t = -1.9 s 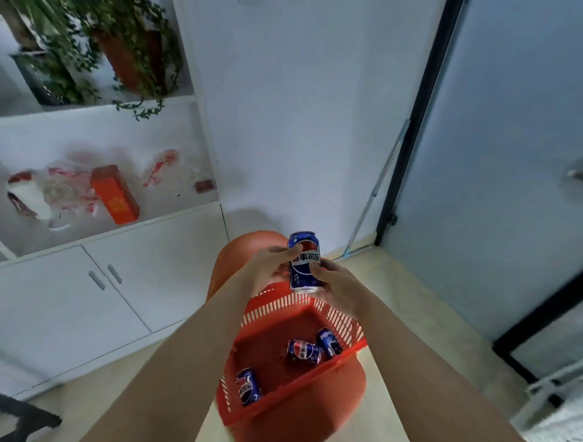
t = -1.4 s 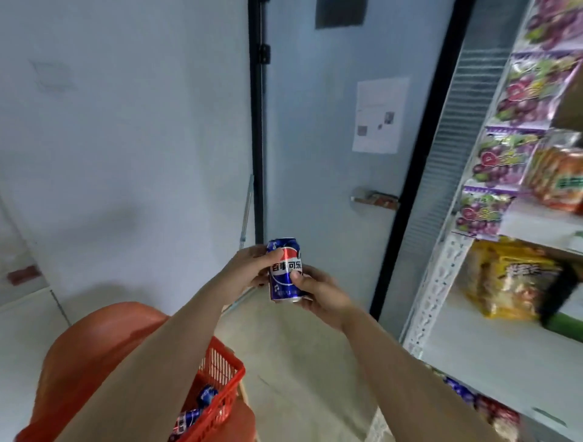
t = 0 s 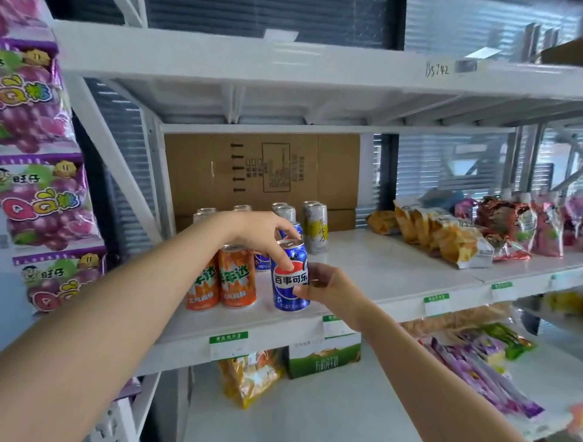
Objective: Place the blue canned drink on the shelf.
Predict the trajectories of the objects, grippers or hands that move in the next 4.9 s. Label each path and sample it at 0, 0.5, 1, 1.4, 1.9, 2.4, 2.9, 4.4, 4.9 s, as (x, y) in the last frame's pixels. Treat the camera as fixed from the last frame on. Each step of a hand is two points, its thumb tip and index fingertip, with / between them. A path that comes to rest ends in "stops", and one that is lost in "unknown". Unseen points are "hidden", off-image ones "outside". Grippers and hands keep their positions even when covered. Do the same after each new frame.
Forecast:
blue Pepsi can: (291, 275) (282, 265) (269, 258) (266, 256) stops
left hand: (297, 262)/(304, 236) (286, 243)/(287, 240) (270, 238)/(271, 234) (268, 236)/(268, 232) (248, 245)/(250, 238) (237, 253)/(241, 243) (239, 254)/(237, 246) outside unknown
right hand: (293, 288)/(292, 270) (284, 279)/(284, 263) (267, 272)/(272, 259) (265, 268)/(270, 256) (259, 257)/(263, 253) (232, 290)/(246, 262) (236, 287)/(240, 264) outside unknown

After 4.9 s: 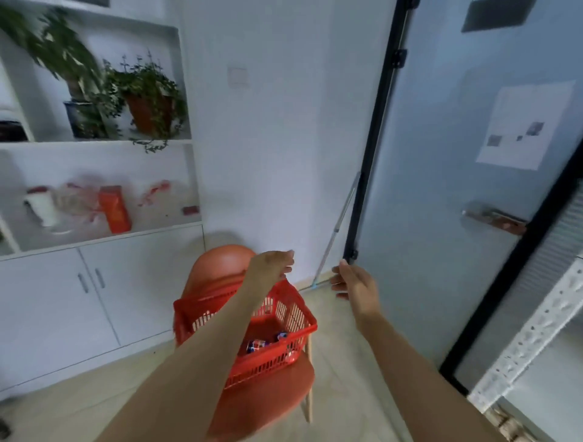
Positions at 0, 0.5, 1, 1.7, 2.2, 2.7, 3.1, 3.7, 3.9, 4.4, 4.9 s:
blue Pepsi can: (258, 346) (258, 346) (258, 346) (260, 344) (250, 314) (242, 261) (280, 233) (436, 241) (540, 266) outside outside
left hand: (291, 254)/(293, 258) (239, 281)/(238, 285) (246, 301)/(245, 305) (257, 335)/(248, 350) (251, 306)/(245, 310) (246, 249)/(240, 254) (289, 220)/(282, 225) (462, 223)/(446, 224) outside/(554, 242) outside outside
right hand: (342, 264)/(333, 274) (267, 280)/(263, 292) (263, 291)/(262, 297) (264, 323)/(262, 329) (257, 308)/(255, 314) (247, 258)/(247, 266) (282, 233)/(286, 238) (440, 240)/(442, 247) (549, 267)/(546, 270) outside outside

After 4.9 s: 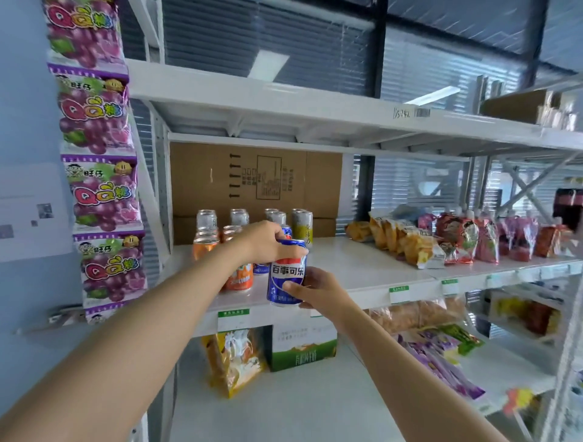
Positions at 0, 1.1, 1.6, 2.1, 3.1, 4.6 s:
blue Pepsi can: (287, 272) (297, 256) (293, 251) (288, 251) (295, 247) hidden
left hand: (309, 250)/(285, 251) (300, 239)/(298, 233) (296, 236)/(293, 231) (290, 235)/(288, 229) (283, 216)/(281, 215) unknown
right hand: (282, 282)/(288, 272) (289, 270)/(291, 255) (287, 268)/(297, 253) (288, 267)/(290, 252) (309, 233)/(302, 232) unknown

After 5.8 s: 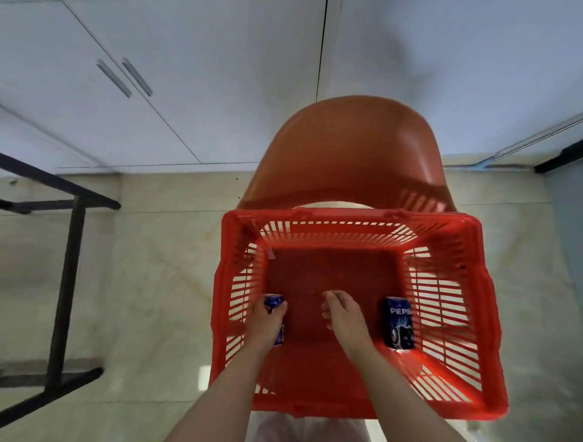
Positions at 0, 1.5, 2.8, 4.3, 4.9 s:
blue Pepsi can: (274, 318) (331, 312) hidden hidden hidden
left hand: (288, 301)/(275, 296) (326, 294)/(327, 292) unknown
right hand: (328, 293)/(319, 295) (336, 298)/(334, 294) unknown

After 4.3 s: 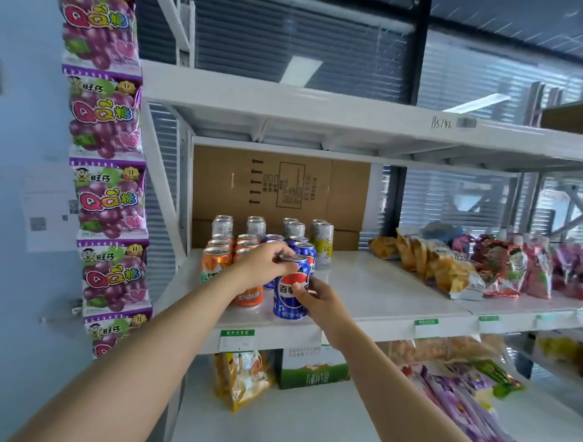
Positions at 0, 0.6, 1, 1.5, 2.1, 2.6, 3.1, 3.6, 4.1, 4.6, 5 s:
blue Pepsi can: (291, 287) (287, 282) (284, 280) (279, 278) stops
left hand: (298, 265)/(296, 254) (291, 263)/(293, 258) (289, 260)/(286, 257) (286, 260)/(286, 252) (286, 259)/(286, 250) (278, 235)/(279, 236) (220, 270)/(223, 272) outside unknown
right hand: (290, 283)/(291, 279) (282, 280)/(288, 274) (284, 293)/(287, 276) (280, 287)/(290, 278) (286, 285)/(287, 278) (307, 272)/(303, 274) (292, 258)/(283, 268) (29, 382)/outside unknown

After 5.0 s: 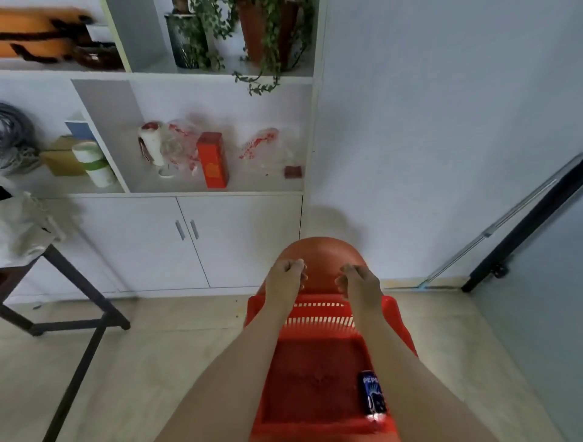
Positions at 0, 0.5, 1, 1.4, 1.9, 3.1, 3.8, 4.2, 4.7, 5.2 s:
blue Pepsi can: (372, 394) (372, 394) (371, 387) (355, 393) (349, 386) (526, 345) hidden hidden hidden hidden
left hand: (299, 261)/(307, 269) (323, 327)/(327, 335) (361, 368)/(364, 374) (352, 370)/(348, 376) (357, 370)/(351, 369) (572, 322)/(537, 312) unknown
right hand: (347, 266)/(338, 273) (362, 334)/(355, 341) (382, 370)/(373, 380) (374, 374)/(363, 382) (364, 375)/(354, 386) (570, 339)/(529, 342) unknown

